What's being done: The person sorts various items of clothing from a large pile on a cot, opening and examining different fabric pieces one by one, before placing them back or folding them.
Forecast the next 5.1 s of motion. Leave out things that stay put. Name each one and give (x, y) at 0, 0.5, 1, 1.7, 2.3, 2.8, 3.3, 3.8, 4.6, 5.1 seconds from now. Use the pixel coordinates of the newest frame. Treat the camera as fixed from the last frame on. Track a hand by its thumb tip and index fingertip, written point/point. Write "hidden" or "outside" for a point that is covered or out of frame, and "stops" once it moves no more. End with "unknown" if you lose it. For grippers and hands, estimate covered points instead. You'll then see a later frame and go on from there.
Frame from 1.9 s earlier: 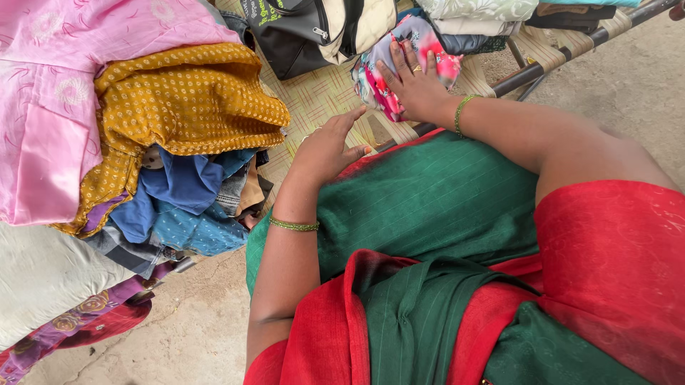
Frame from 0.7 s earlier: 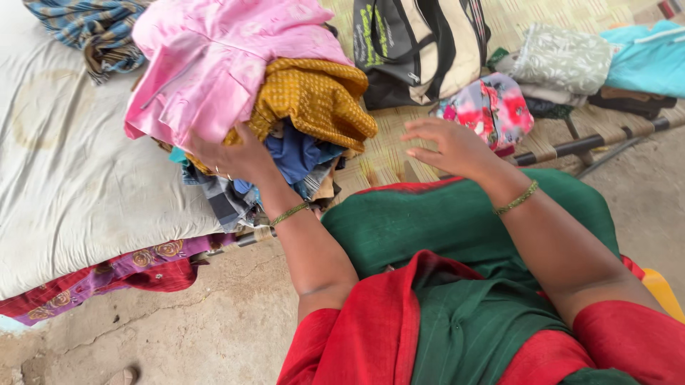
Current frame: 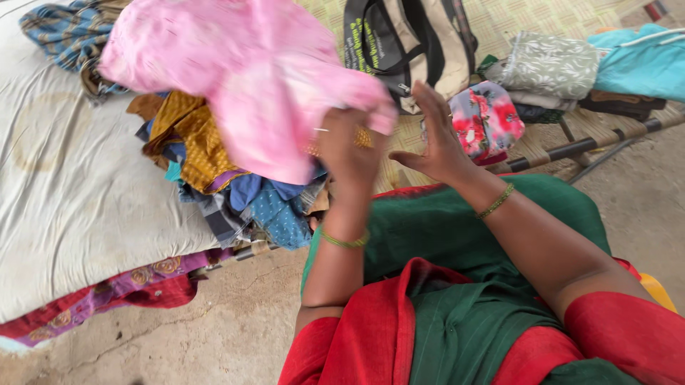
pink satin dress: (257, 80) (423, 112) (449, 108) (415, 95) (375, 171) (435, 147) (410, 130) (362, 152) (330, 110) (323, 106)
left hand: (384, 116)/(371, 108) (383, 110)/(368, 80) (365, 107)/(351, 89) (317, 96)/(316, 96) (265, 133)/(283, 121) (411, 130)/(397, 91) (422, 128)/(403, 90) (376, 129)/(354, 104) (321, 104)/(299, 103) (306, 102)/(293, 95)
right hand: (395, 149)/(401, 102) (458, 89)/(436, 89) (494, 93)/(468, 65) (454, 103)/(455, 75) (478, 207)/(456, 207) (439, 135)/(442, 121) (439, 149)/(449, 124) (388, 172)/(385, 138) (371, 211)/(366, 172) (413, 134)/(408, 123)

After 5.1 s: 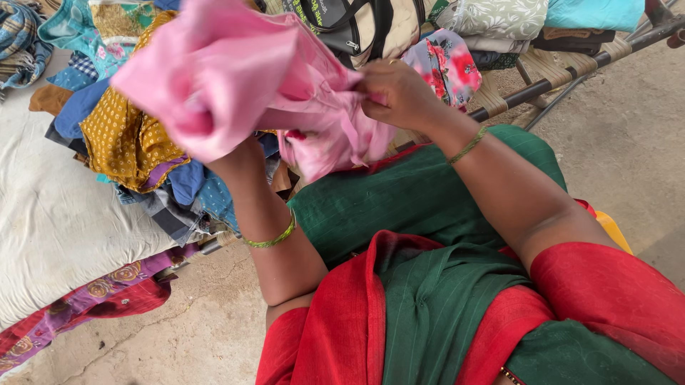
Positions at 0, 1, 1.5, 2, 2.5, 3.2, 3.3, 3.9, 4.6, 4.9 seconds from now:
pink satin dress: (257, 91) (421, 132) (437, 176) (413, 157) (503, 185) (486, 42) (476, 4) (422, 44) (428, 35) (433, 34)
left hand: (233, 91)/(216, 85) (254, 62)/(264, 78) (300, 86)/(306, 103) (345, 80)/(340, 83) (493, 179)/(489, 166) (445, 111)/(435, 62) (411, 92)/(394, 54) (406, 105)/(392, 73) (403, 111)/(389, 81) (397, 101)/(384, 79)
right hand: (364, 106)/(357, 95) (510, 147)/(526, 139) (494, 223)/(473, 198) (462, 157)/(470, 126) (499, 145)/(473, 138) (515, 44)/(526, 27) (485, 26)/outside (407, 104)/(390, 99) (421, 107)/(394, 77) (407, 94)/(396, 60)

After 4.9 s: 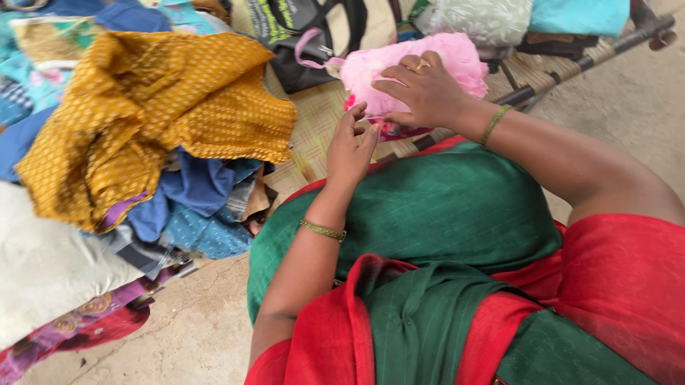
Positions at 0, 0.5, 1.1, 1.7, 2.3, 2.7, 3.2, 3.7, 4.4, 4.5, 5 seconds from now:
pink satin dress: (412, 75) (397, 95) (480, 114) stops
mustard yellow patterned blouse: (150, 112) (150, 112) (161, 116) (339, 71) (290, 116) (337, 110) (314, 97) (332, 96) (338, 99) (341, 100) (340, 121)
left hand: (378, 127)/(363, 103) (311, 108)/(290, 96) (218, 119)/(195, 128) (315, 126)/(304, 98) (208, 137)/(232, 94) (275, 121)/(268, 94) (221, 133)/(235, 98) (261, 109)/(219, 83) (246, 111)/(214, 78) (256, 106)/(222, 78) (271, 116)/(230, 90)
right hand: (389, 119)/(376, 84) (367, 82)/(360, 68) (337, 137)/(333, 118) (344, 88)/(351, 56) (337, 109)/(328, 111) (375, 66)/(361, 49) (418, 50)/(379, 27) (425, 36)/(389, 12) (417, 36)/(384, 22) (417, 39)/(382, 24) (369, 66)/(352, 70)

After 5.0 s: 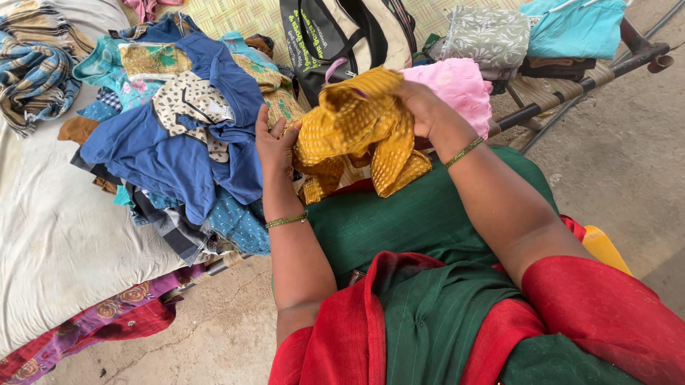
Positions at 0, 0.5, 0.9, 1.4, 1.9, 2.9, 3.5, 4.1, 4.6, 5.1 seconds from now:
mustard yellow patterned blouse: (359, 126) (345, 155) (319, 171) (356, 134) (344, 108) (355, 112) (358, 115) (348, 112) (372, 115) (479, 36)
left hand: (298, 125)/(264, 103) (298, 126)/(290, 123) (291, 128)/(288, 135) (319, 99)/(326, 89) (300, 107)/(295, 95) (296, 111)/(301, 98) (314, 136)/(308, 81) (285, 102)/(263, 92) (361, 132)/(347, 94) (349, 113)/(319, 82)
right hand: (385, 80)/(370, 84) (382, 154)/(381, 148) (367, 197)/(369, 188) (360, 117)/(350, 95) (363, 135)/(357, 87) (380, 120)/(370, 77) (384, 92)/(383, 82) (374, 128)/(364, 81) (375, 103)/(386, 52) (463, 52)/(462, 6)

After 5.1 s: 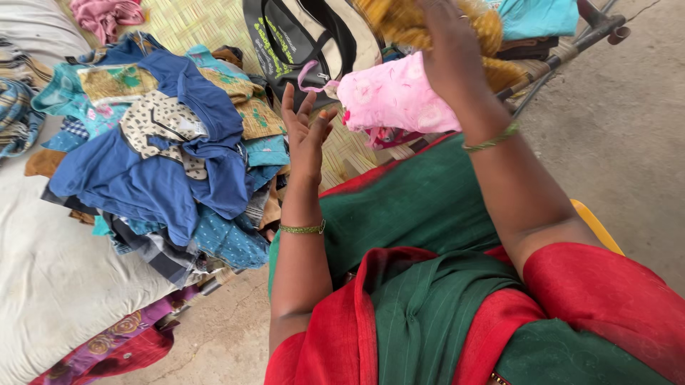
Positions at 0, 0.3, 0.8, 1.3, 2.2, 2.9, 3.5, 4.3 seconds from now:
mustard yellow patterned blouse: (439, 30) (412, 93) (411, 79) (455, 107) stops
blue shirt with cream patch: (155, 144) (155, 144) (155, 144) (155, 144) (148, 156) (334, 156) (331, 134) (318, 146)
left hand: (323, 118)/(290, 90) (334, 120)/(303, 94) (334, 123)/(309, 97) (333, 124)/(308, 98) (233, 131)/(217, 127) (311, 166)/(291, 145) (257, 137)/(252, 127) (283, 154)/(254, 157)
right hand: (428, 46)/(420, 1) (387, 126)/(382, 81) (370, 130)/(373, 71) (359, 113)/(380, 45) (340, 138)/(331, 104) (362, 132)/(364, 119) (361, 68)/(367, 57) (365, 84)/(364, 84)

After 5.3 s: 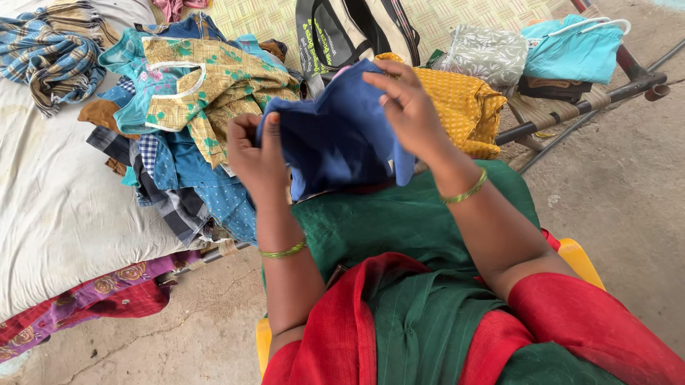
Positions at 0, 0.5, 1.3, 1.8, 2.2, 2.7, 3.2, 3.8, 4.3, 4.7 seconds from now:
blue shirt with cream patch: (337, 134) (340, 130) (374, 122) (333, 146) (335, 133) (333, 149) (300, 117) (327, 127) (329, 144) (308, 167)
left hand: (274, 114)/(263, 126) (259, 114)/(247, 120) (334, 173)/(341, 142) (339, 149)/(296, 92) (346, 172)/(310, 97) (317, 141)/(320, 124) (277, 117)/(256, 90) (255, 124)/(245, 121) (275, 129)/(258, 131) (238, 121)/(198, 121)
right hand: (382, 96)/(364, 76) (395, 111)/(370, 89) (419, 90)/(393, 54) (342, 156)/(330, 121) (346, 185)/(327, 127) (348, 151)/(327, 137) (358, 138)/(373, 128) (377, 107)/(396, 96) (416, 155)/(410, 137) (351, 126)/(336, 103)

